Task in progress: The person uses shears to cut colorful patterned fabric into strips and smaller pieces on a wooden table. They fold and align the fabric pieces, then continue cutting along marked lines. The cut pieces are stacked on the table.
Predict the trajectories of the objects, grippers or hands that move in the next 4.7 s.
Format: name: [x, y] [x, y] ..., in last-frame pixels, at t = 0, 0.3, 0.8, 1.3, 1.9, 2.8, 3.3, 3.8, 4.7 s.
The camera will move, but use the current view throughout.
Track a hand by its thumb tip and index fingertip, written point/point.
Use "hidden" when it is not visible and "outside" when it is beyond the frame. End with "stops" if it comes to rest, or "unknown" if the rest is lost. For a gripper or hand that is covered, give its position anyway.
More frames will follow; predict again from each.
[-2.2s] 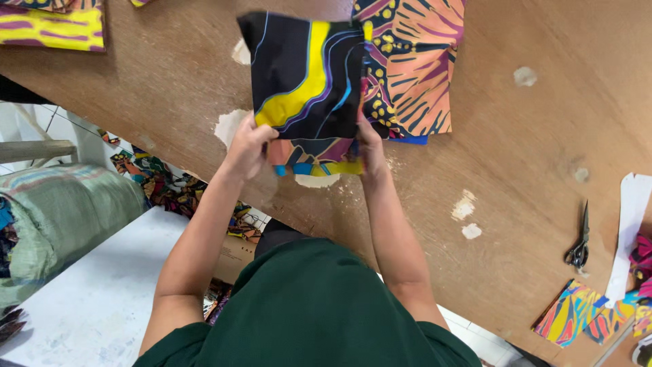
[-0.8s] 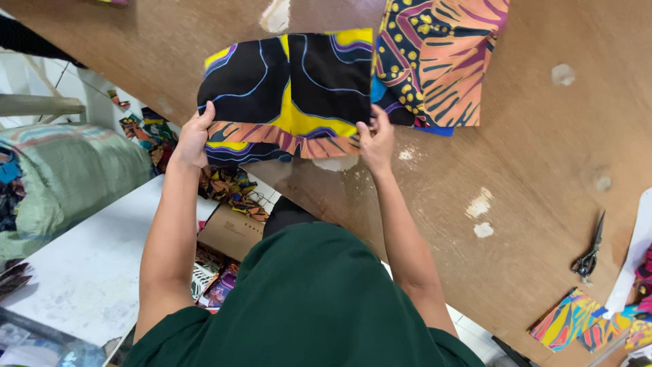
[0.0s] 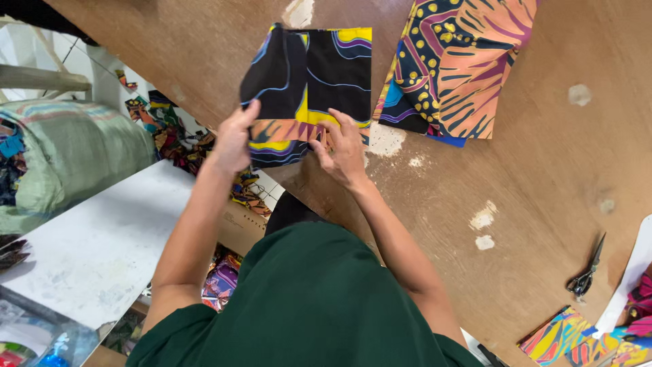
layered black, magenta and yellow-blue fabric strips: [308, 92] [331, 89] [335, 88] [331, 91] [316, 95] [289, 101] [270, 100] [271, 95] [271, 95]
left hand: [256, 103]/[268, 99] [331, 150]/[325, 103] [333, 146]/[316, 95] [322, 142]/[302, 87] [282, 107]/[290, 101] [119, 27]/[129, 27] [119, 32]/[122, 21] [160, 29]/outside [382, 99]/[380, 94]
right hand: [312, 144]/[318, 122] [325, 125]/[330, 113] [343, 123]/[331, 118] [327, 121]/[317, 121] [324, 104]/[317, 100] [455, 158]/[452, 155] [392, 194]/[400, 195] [438, 144]/[453, 127] [439, 92]/[441, 98]

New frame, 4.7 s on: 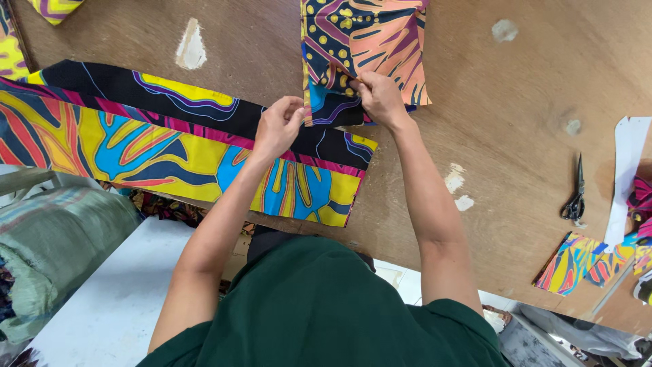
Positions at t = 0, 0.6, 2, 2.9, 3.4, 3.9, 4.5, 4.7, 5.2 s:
peach and navy fabric with yellow dots: [365, 56] [363, 52] [368, 57] [628, 81] [457, 128] [394, 109] [407, 110] stops
layered multicolor, blue floral and magenta fabric strips: hidden hidden [336, 104] outside [416, 49] [365, 53] [353, 46] stops
left hand: [302, 109]/[301, 103] [322, 93]/[316, 89] [326, 69]/[329, 82] [348, 44]/[365, 35] [253, 11]/[258, 9] [232, 25]/[228, 17] [226, 22]/outside [222, 30]/outside [232, 37]/[230, 21]
right hand: [357, 82]/[361, 87] [350, 107]/[354, 103] [365, 76]/[362, 55] outside [629, 46]/[626, 38] [388, 73]/[403, 49] [251, 109]/[271, 73] [255, 87]/[262, 86] [255, 70]/[260, 68]

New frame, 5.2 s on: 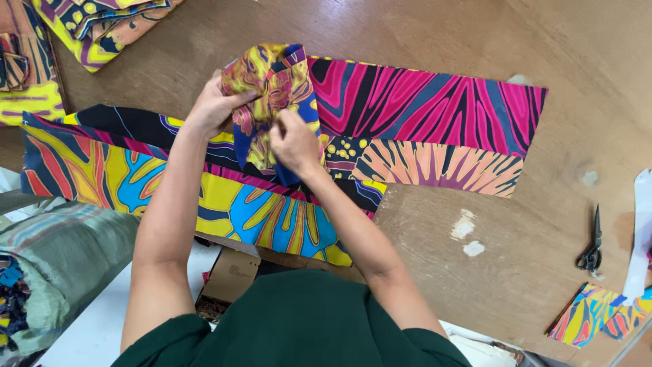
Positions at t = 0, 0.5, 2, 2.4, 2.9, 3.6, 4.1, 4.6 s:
layered multicolor, blue floral and magenta fabric strips: [367, 102] [364, 100] [364, 105] [364, 106] [364, 106] [369, 112] [374, 116] [381, 119]
left hand: [252, 91]/[252, 75] [253, 93]/[252, 81] [253, 105]/[249, 85] [258, 111]/[255, 87] [238, 80]/[237, 78] [232, 80]/[232, 80] [222, 82]/[224, 81] [220, 81]/[223, 80]
right hand: [271, 121]/[276, 119] [277, 113]/[279, 109] [271, 86]/[265, 87] [281, 79]/[272, 84] [302, 84]/[303, 73] [545, 99]/[547, 99] [539, 130]/[541, 131] [531, 139]/[539, 143]

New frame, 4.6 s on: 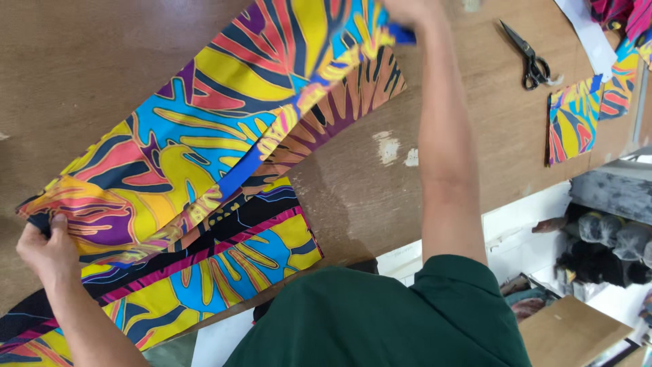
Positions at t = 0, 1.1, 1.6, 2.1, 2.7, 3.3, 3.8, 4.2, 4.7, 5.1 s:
peach and navy fabric with yellow dots: [311, 133] [311, 133] [269, 172] [292, 102] [302, 110] [340, 150] [338, 144] [331, 162] [332, 169] [332, 169]
layered multicolor, blue floral and magenta fabric strips: [224, 127] [222, 135] [210, 129] [237, 88] [243, 166] [288, 149] [285, 143] [283, 150] [284, 164] [290, 167]
left hand: [61, 221]/[63, 217] [57, 216]/[54, 210] [52, 219]/[49, 216] [216, 222]/[211, 211] [220, 216]/[233, 194] [287, 223]/[283, 214] [248, 219]/[270, 215] [265, 215]/[274, 205] [247, 229]/[267, 219] [270, 229]/[275, 232]
right hand: [378, 18]/[389, 14] [359, 36]/[373, 28] [267, 81]/[282, 41] unknown

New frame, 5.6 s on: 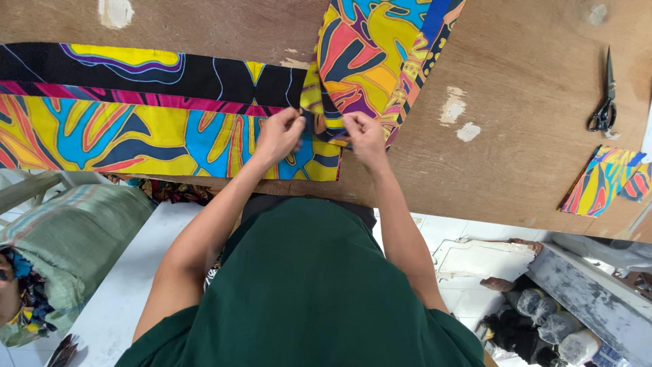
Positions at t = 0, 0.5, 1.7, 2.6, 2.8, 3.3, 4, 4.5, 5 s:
layered multicolor, blue floral and magenta fabric strips: [379, 56] [377, 57] [369, 66] [373, 65] stops
left hand: [303, 120]/[302, 124] [322, 109]/[328, 105] [310, 113]/[308, 111] [322, 115]/[313, 90] [318, 110]/[312, 87] [316, 108]/[308, 84] [317, 114]/[311, 99] [310, 109]/[322, 96] [298, 121]/[302, 120]
right hand: [345, 118]/[340, 121] [342, 121]/[341, 122] [412, 114]/[414, 109] [348, 147]/[353, 123] [378, 135]/[375, 127] [391, 105]/[392, 98] [361, 123]/[364, 123] [361, 108]/[360, 106] [362, 111]/[359, 107]

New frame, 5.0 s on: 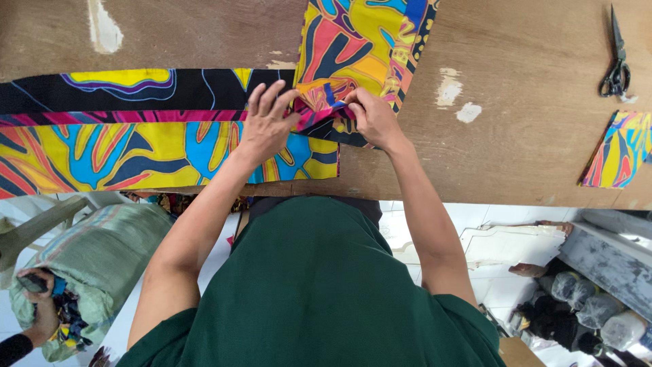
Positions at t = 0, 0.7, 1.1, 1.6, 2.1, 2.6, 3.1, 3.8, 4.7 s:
peach and navy fabric with yellow dots: [413, 63] [413, 63] [413, 63] [413, 63] [413, 63] [413, 63] [413, 63] [413, 63] [367, 51]
layered multicolor, blue floral and magenta fabric strips: [359, 53] [363, 36] [366, 32] outside [510, 6] [600, 13] [555, 48] [541, 40] [541, 40]
narrow black fabric strip with wavy lines: hidden hidden [340, 2] [340, 2] [340, 2] [340, 2] [340, 2] outside [587, 73]
left hand: [290, 121]/[294, 119] [284, 87]/[315, 91] [325, 99]/[328, 105] [307, 128]/[311, 105] [327, 126]/[325, 105] [346, 119]/[339, 101] [344, 117]/[338, 112] [285, 163]/[284, 156] [265, 139]/[260, 104]
right hand: [352, 104]/[348, 100] [343, 156]/[338, 149] [328, 132]/[330, 93] [499, 20]/outside outside [537, 97]/[541, 80] [453, 160]/[469, 138] [366, 62]/[363, 64] [326, 105]/[328, 82]

